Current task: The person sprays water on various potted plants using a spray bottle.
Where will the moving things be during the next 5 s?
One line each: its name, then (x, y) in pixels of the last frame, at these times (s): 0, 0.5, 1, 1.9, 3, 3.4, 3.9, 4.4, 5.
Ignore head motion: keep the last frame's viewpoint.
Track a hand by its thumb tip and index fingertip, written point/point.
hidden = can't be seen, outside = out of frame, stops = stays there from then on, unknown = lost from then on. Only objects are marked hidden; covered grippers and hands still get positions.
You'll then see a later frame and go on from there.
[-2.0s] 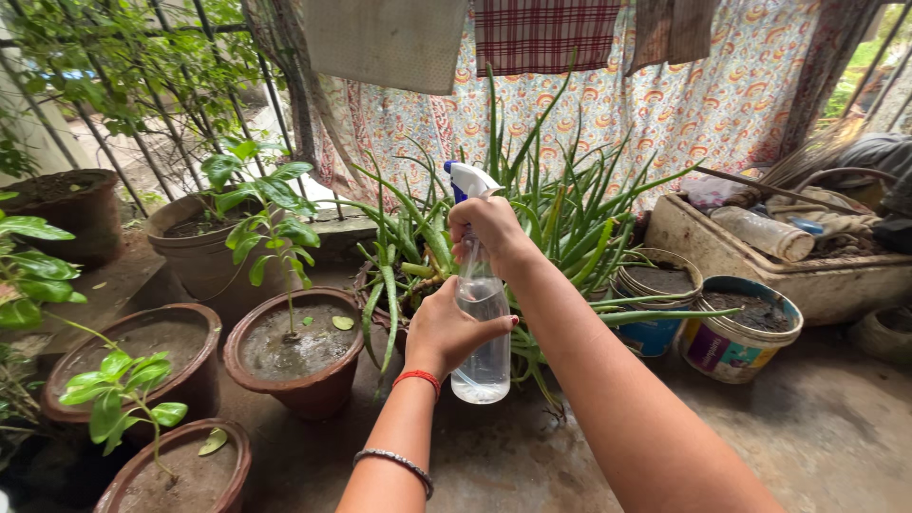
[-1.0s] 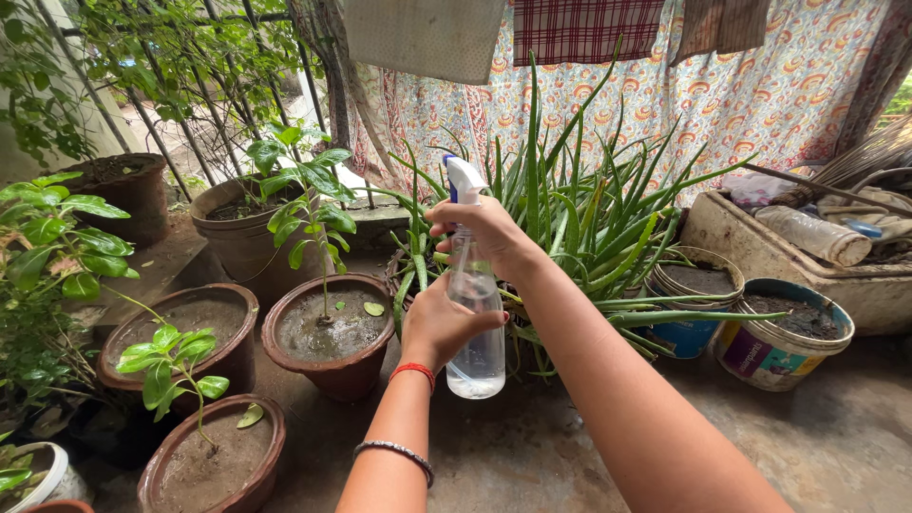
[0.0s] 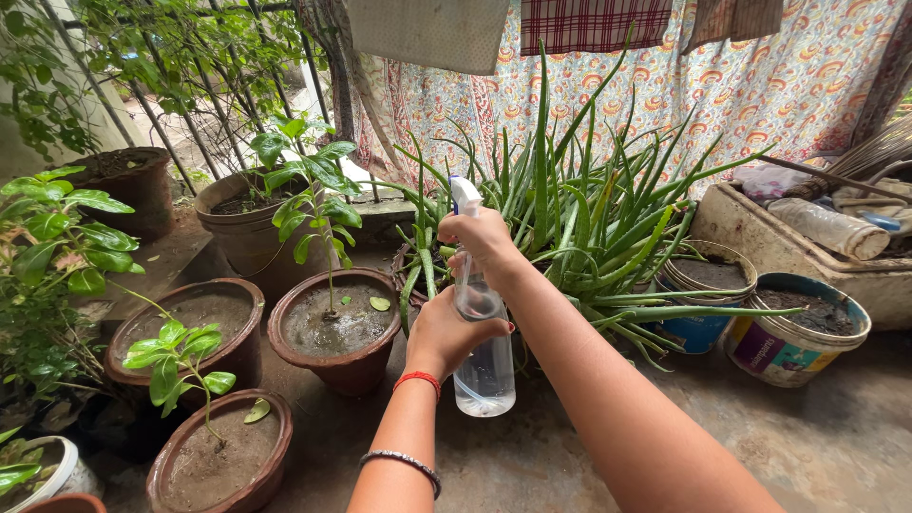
clear spray bottle with white and blue trigger: (479, 298) (477, 299) (481, 297) (508, 283) (577, 269) (599, 262) (624, 262) (638, 261) (628, 258)
left hand: (507, 331)/(484, 310) (506, 334)/(480, 308) (509, 334)/(484, 305) (536, 319)/(510, 287) (606, 311)/(576, 277) (627, 309)/(588, 272) (654, 308)/(612, 272) (670, 307)/(622, 268) (660, 306)/(612, 269)
right hand: (444, 231)/(446, 230) (445, 230)/(448, 229) (457, 232)/(458, 229) (484, 217)/(490, 220) (553, 197)/(554, 191) (578, 189)/(581, 187) (610, 192)/(606, 185) (632, 189)/(629, 182) (617, 190)/(611, 181)

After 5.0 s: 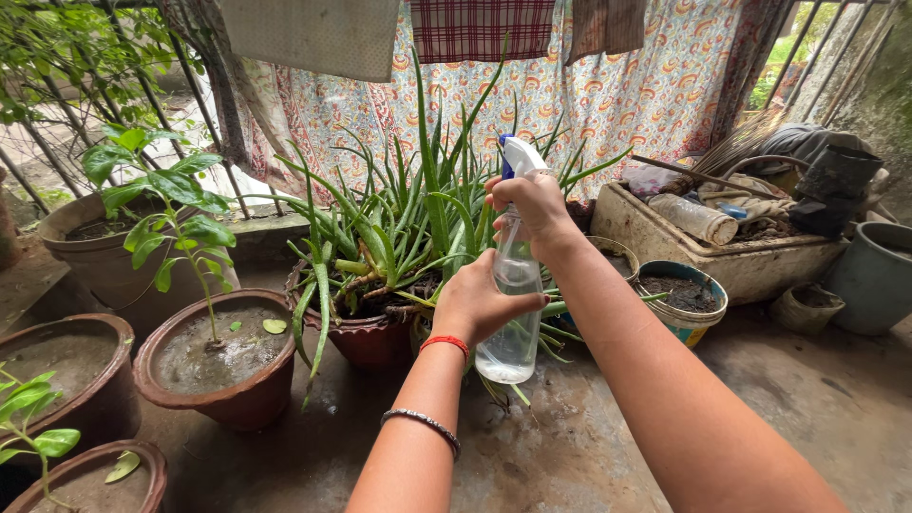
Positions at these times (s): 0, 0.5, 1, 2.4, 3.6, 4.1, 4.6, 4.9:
clear spray bottle with white and blue trigger: (514, 261) (493, 263) (474, 271) (408, 288) (370, 290) (370, 289) (376, 294) (376, 295)
left hand: (544, 305)/(503, 272) (523, 308)/(482, 274) (503, 311)/(465, 278) (434, 323)/(401, 293) (406, 314)/(378, 297) (403, 301)/(389, 291) (410, 303)/(392, 299) (408, 305)/(393, 298)
right hand: (498, 196)/(493, 188) (473, 200)/(470, 192) (450, 204)/(453, 201) (375, 224)/(381, 221) (339, 246)/(332, 235) (329, 236)/(337, 247) (343, 245)/(347, 248) (343, 246)/(335, 236)

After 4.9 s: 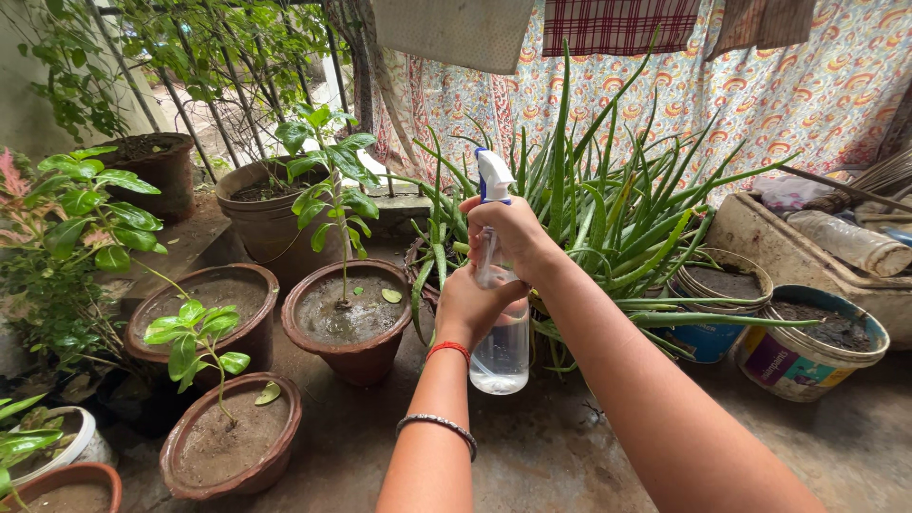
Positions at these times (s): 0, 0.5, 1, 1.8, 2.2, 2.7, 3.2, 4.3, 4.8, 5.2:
clear spray bottle with white and blue trigger: (497, 274) (494, 269) (506, 261) (577, 242) (597, 247) (624, 252) (649, 258) (661, 255) (624, 234) (590, 239)
left hand: (528, 287)/(509, 280) (526, 282)/(510, 279) (537, 287)/(514, 255) (613, 281)/(589, 230) (632, 287)/(604, 241) (655, 299)/(626, 241) (681, 305)/(650, 254) (690, 308)/(660, 250) (655, 289)/(625, 241) (621, 293)/(592, 252)
right hand: (475, 223)/(468, 213) (474, 219)/(465, 211) (482, 208)/(485, 213) (562, 180)/(558, 176) (589, 181)/(583, 177) (613, 194)/(605, 184) (636, 197)/(635, 195) (644, 202)/(644, 198) (602, 183)/(600, 180) (567, 186)/(570, 189)

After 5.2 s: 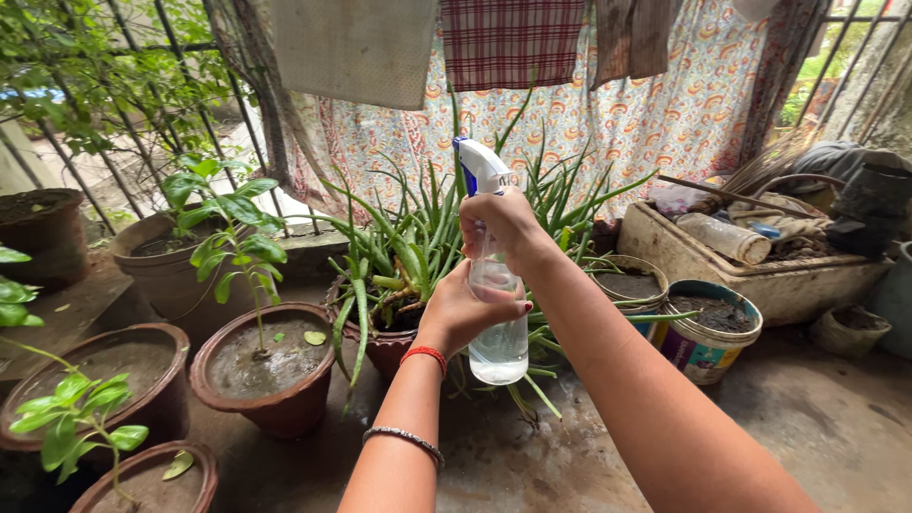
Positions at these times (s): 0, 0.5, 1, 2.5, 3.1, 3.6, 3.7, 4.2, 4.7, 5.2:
clear spray bottle with white and blue trigger: (493, 264) (462, 272) (426, 290) (417, 328) (421, 321) (426, 316) (424, 316) (427, 312) (429, 307) (437, 303)
left hand: (524, 311)/(499, 275) (493, 316)/(469, 283) (458, 329)/(438, 302) (442, 355)/(429, 338) (448, 351)/(433, 326) (451, 345)/(439, 327) (450, 348)/(437, 324) (453, 344)/(438, 323) (454, 341)/(440, 315) (461, 338)/(446, 311)
right hand: (466, 217)/(469, 220) (431, 226)/(435, 230) (399, 242)/(389, 239) (389, 281)/(391, 283) (392, 279)/(393, 277) (397, 274)/(399, 272) (397, 273)/(400, 272) (399, 267)/(401, 268) (402, 258)/(399, 258) (412, 258)/(409, 254)

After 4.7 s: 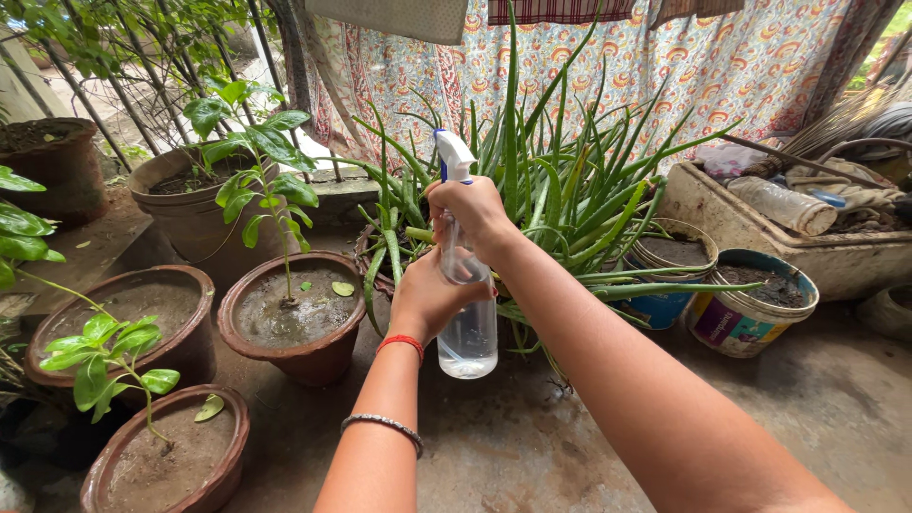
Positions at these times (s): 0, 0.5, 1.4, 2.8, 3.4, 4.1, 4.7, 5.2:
clear spray bottle with white and blue trigger: (463, 256) (472, 252) (473, 244) (323, 272) (308, 242) (313, 233) (327, 248) (341, 251)
left hand: (489, 293)/(473, 265) (497, 291)/(481, 261) (497, 287)/(480, 251) (360, 302)/(317, 278) (350, 281)/(312, 257) (357, 271)/(317, 239) (365, 280)/(331, 257) (379, 282)/(340, 259)
right hand: (436, 201)/(432, 201) (446, 202)/(443, 197) (455, 192)/(458, 191) (282, 220)/(284, 212) (269, 191)/(273, 182) (271, 183)/(271, 171) (289, 198)/(294, 185) (300, 197)/(306, 193)

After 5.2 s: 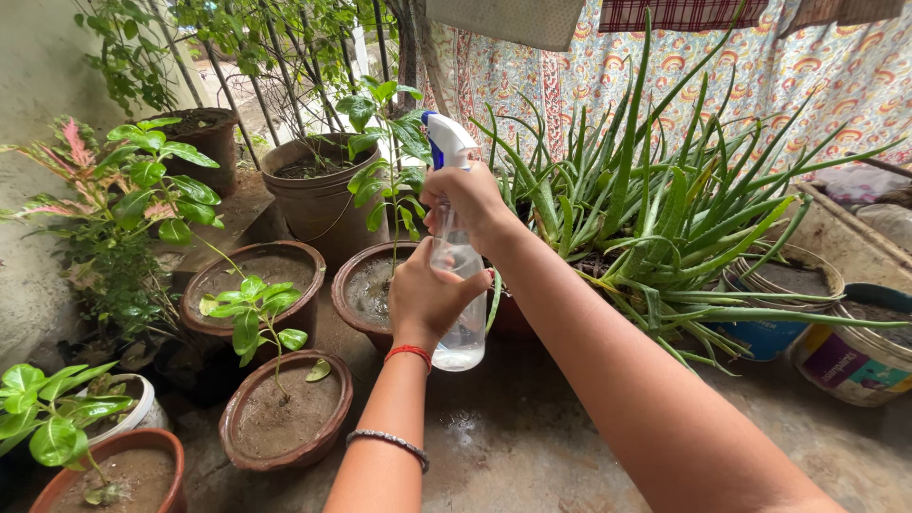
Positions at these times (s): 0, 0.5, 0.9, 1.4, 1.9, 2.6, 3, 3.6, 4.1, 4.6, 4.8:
clear spray bottle with white and blue trigger: (456, 244) (461, 252) (463, 252) (456, 255) (444, 256) (430, 262) (428, 267) (434, 249) (432, 233) (449, 233) (456, 242)
left hand: (490, 276)/(452, 251) (496, 278)/(465, 259) (495, 280)/(462, 269) (486, 283)/(459, 261) (479, 281)/(444, 265) (463, 288)/(431, 277) (461, 297)/(428, 277) (472, 285)/(429, 266) (468, 274)/(427, 251) (485, 274)/(434, 237) (493, 283)/(449, 263)
right hand: (426, 190)/(430, 187) (419, 193)/(427, 194) (433, 197)/(427, 181) (419, 201)/(421, 186) (397, 189)/(414, 177) (393, 199)/(397, 191) (407, 206)/(410, 199) (407, 181)/(405, 170) (406, 172)/(403, 153) (428, 167)/(422, 154) (439, 178)/(442, 168)

